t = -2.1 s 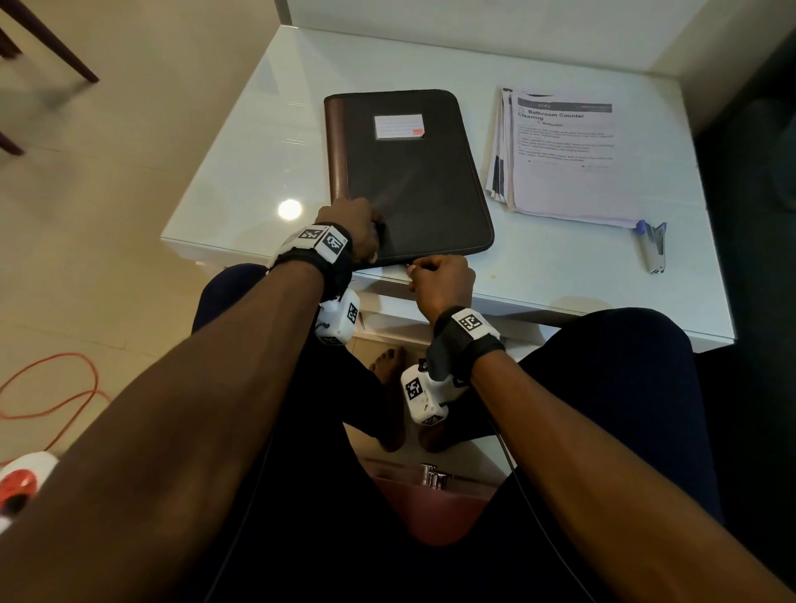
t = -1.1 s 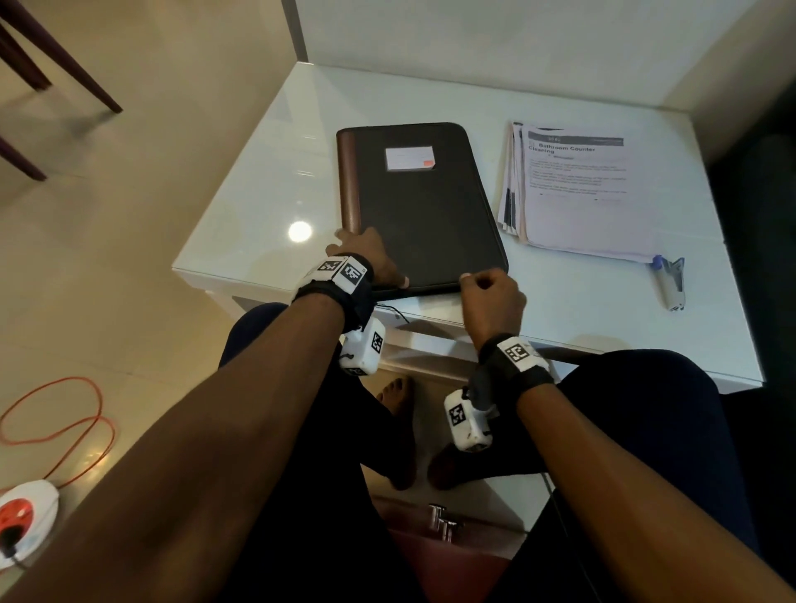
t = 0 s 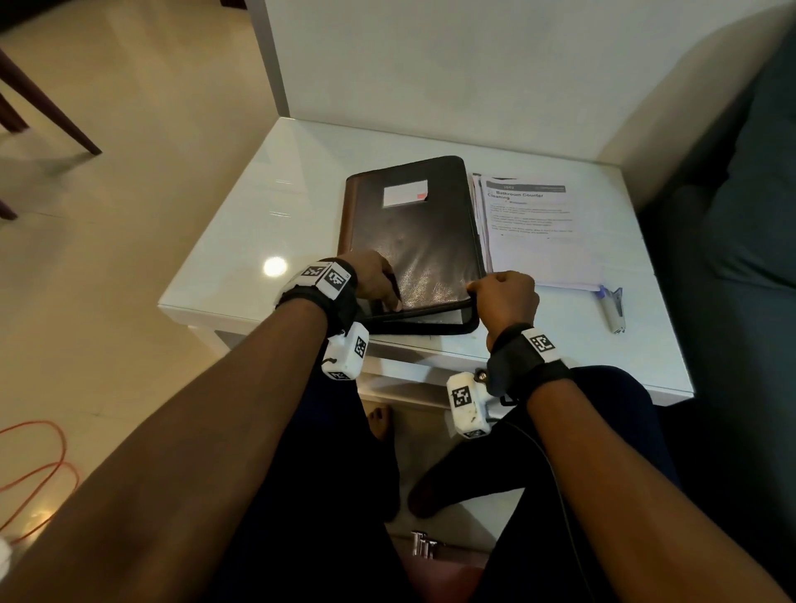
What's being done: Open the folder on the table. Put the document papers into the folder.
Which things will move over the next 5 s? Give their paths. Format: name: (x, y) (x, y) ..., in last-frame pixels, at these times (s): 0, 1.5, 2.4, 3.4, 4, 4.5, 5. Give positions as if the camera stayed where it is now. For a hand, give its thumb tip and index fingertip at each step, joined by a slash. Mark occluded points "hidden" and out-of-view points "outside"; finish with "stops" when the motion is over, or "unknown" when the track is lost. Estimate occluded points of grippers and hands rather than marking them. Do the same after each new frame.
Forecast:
black zippered document folder: (413, 242) (321, 241) (333, 249) stops
Bathroom Counter Cleaning papers: (537, 234) (537, 234) (524, 229) (557, 225) (552, 223) (547, 229) (562, 210)
left hand: (398, 307)/(391, 288) (234, 315)/(231, 300) (400, 216)/(402, 215) (491, 231)/(498, 212) (482, 219)/(490, 204) (506, 211)/(494, 198) (511, 184)/(520, 172)
right hand: (472, 286)/(473, 287) (258, 226)/(279, 246) (536, 217)/(547, 224) (604, 209)/(607, 205) (597, 212)/(590, 194) (595, 219)/(590, 208) (593, 207)/(599, 192)

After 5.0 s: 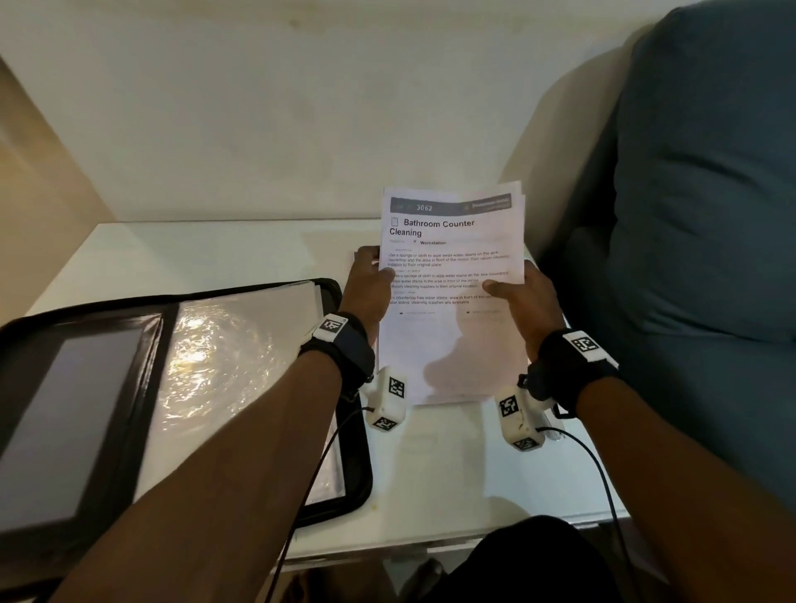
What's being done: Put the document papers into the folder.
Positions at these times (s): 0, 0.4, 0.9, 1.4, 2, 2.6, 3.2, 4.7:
black zippered document folder: (152, 404) (152, 404) (152, 404) (152, 404) (152, 404) (141, 428) stops
Bathroom Counter Cleaning papers: (453, 296) (441, 293) (332, 286) (283, 253) (259, 178) (216, 149) (197, 186) (215, 241)
left hand: (386, 273)/(392, 257) (382, 269)/(383, 252) (300, 249)/(288, 227) (211, 330)/(226, 308) (210, 312)/(221, 308) (234, 304)/(229, 292) (232, 309)/(234, 299) (234, 292)/(239, 289)
right hand: (488, 287)/(490, 267) (473, 300)/(472, 274) (404, 282)/(403, 258) (340, 256)/(343, 241) (314, 192)/(323, 181) (283, 163)/(291, 157) (251, 198)/(266, 195) (259, 234)/(272, 221)

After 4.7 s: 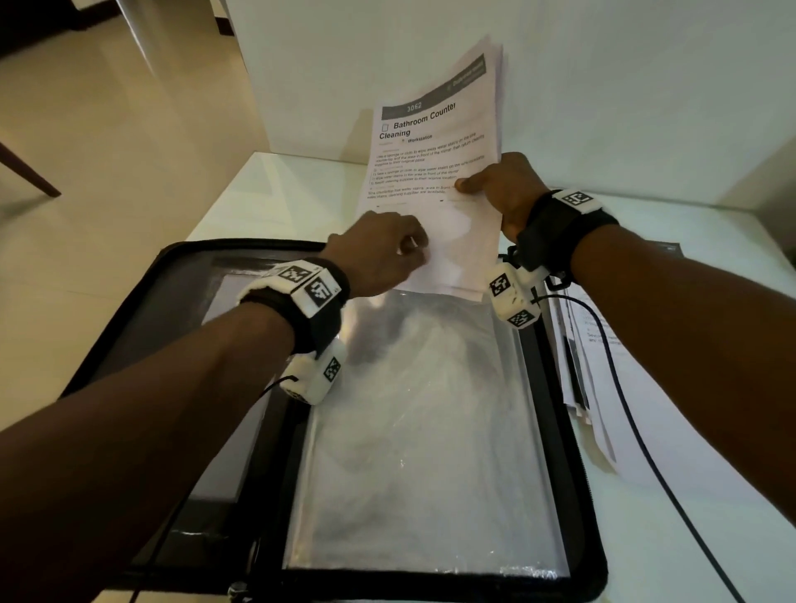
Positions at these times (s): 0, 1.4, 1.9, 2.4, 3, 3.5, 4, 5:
Bathroom Counter Cleaning papers: (433, 187) (419, 253) (426, 245) (426, 256) (425, 277) (433, 291) (428, 315) (416, 342)
left hand: (426, 256)/(423, 253) (403, 265)/(397, 268) (474, 244)/(467, 247) (386, 249)/(384, 257) (407, 253)/(412, 255) (433, 247)/(431, 248) (448, 238)/(442, 235) (398, 246)/(396, 250)
right hand: (450, 187)/(459, 174) (465, 232)/(448, 220) (473, 240)/(454, 222) (468, 239)/(467, 224) (470, 232)/(468, 224) (476, 219)/(469, 216) (479, 236)/(469, 233) (472, 227)/(443, 224)

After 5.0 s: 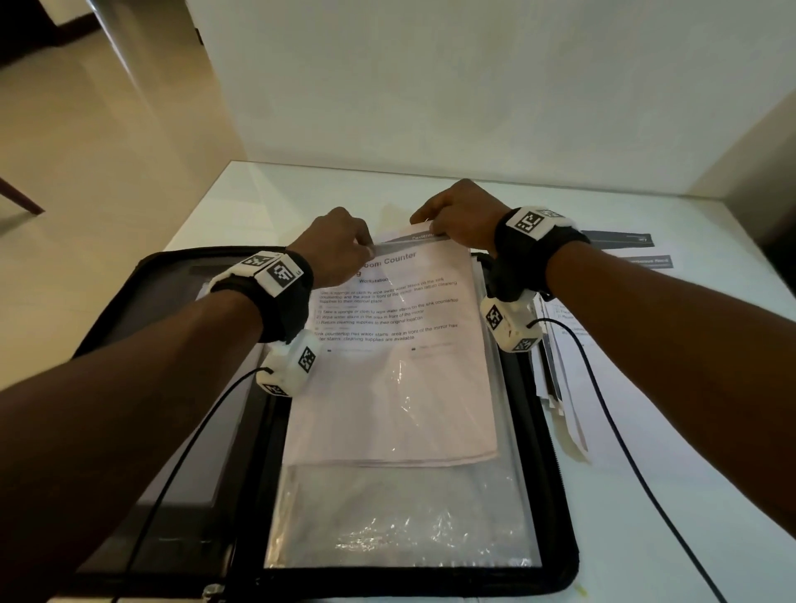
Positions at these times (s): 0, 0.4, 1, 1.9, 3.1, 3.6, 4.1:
black zippered document folder: (292, 410) (290, 407) (291, 404) (275, 400) (311, 386) (287, 396) (287, 396)
Bathroom Counter Cleaning papers: (392, 342) (391, 381) (392, 404) (389, 368) (241, 366) (184, 359) (184, 359)
Organize Napkins paper: (634, 379) (634, 379) (634, 379) (634, 379) (634, 379) (634, 379) (640, 353)
left hand: (370, 248)/(370, 252) (367, 244)/(373, 252) (386, 257)/(385, 260) (392, 297)/(348, 259) (23, 477)/(29, 447) (287, 368)/(295, 344) (589, 312)/(577, 268)
right hand: (443, 226)/(414, 224) (445, 240)/(416, 249) (422, 262)/(415, 262) (440, 410)/(429, 369) (67, 385)/(144, 417) (371, 322)/(359, 369) (702, 326)/(727, 312)

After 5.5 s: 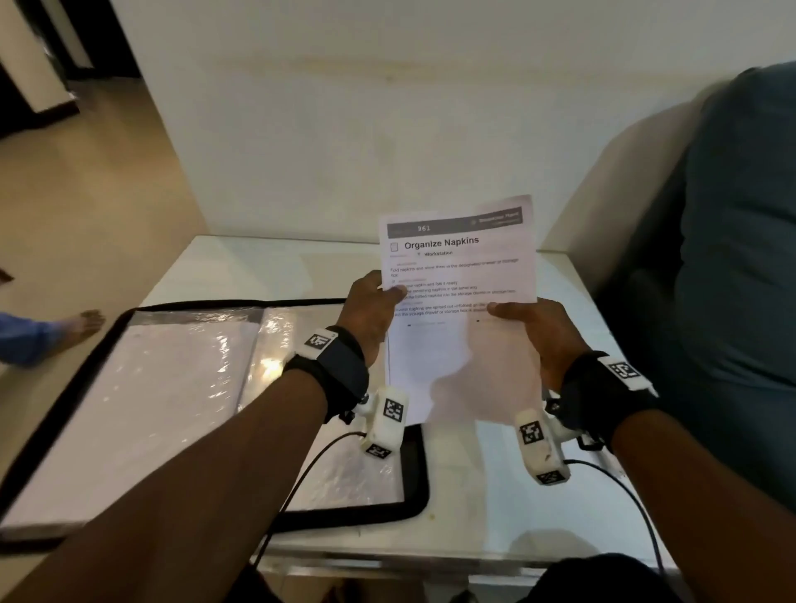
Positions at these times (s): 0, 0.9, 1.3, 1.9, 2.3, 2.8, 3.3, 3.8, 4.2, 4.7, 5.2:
Organize Napkins paper: (461, 313) (432, 257) (410, 234) (393, 196) (351, 183) (329, 213) (320, 227) (312, 245) (314, 263) (307, 263) (317, 297)
left hand: (402, 289)/(405, 280) (296, 334)/(303, 318) (295, 339)/(309, 319) (315, 326)/(315, 321) (323, 326)/(339, 318) (315, 313)/(326, 304) (262, 309)/(268, 314) (265, 308)/(271, 306) (313, 310)/(312, 316) (345, 281)/(341, 287) (314, 301)/(314, 305)
right hand: (488, 314)/(485, 300) (440, 266)/(447, 260) (418, 243)/(429, 237) (409, 213)/(417, 202) (361, 200)/(365, 193) (350, 227)/(349, 219) (346, 230)/(343, 222) (331, 250)/(336, 239) (331, 263)/(335, 254) (343, 267)/(330, 259) (348, 269)/(347, 269)

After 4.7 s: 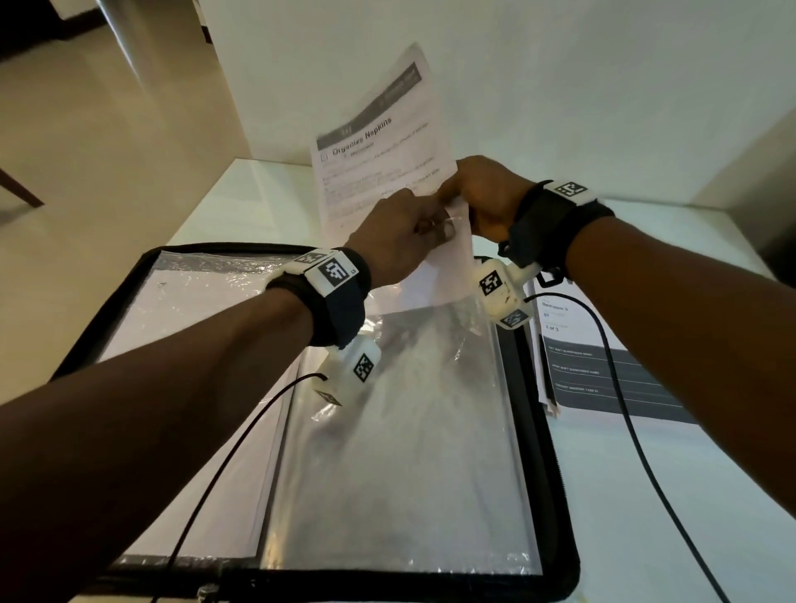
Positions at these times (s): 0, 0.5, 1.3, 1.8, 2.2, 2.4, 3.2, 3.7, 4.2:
black zippered document folder: (292, 404) (292, 405) (292, 404) (291, 407) (287, 413) (291, 405) (293, 397) (285, 403) (244, 528)
Organize Napkins paper: (392, 199) (400, 248) (401, 295) (401, 308) (396, 345) (398, 358) (398, 396) (399, 395) (291, 379)
left hand: (449, 228)/(442, 236) (399, 254)/(396, 259) (403, 251)/(396, 256) (402, 256)/(400, 254) (403, 257)/(399, 258) (407, 247)/(403, 246) (400, 243)/(394, 244) (389, 277)/(353, 253) (353, 297)/(334, 285)
right hand: (440, 208)/(419, 196) (446, 212)/(440, 212) (438, 233)/(436, 229) (450, 227)/(431, 202) (447, 245)/(428, 230) (431, 228)/(415, 226) (419, 245)/(415, 249) (444, 346)/(432, 340) (390, 291)/(298, 327)

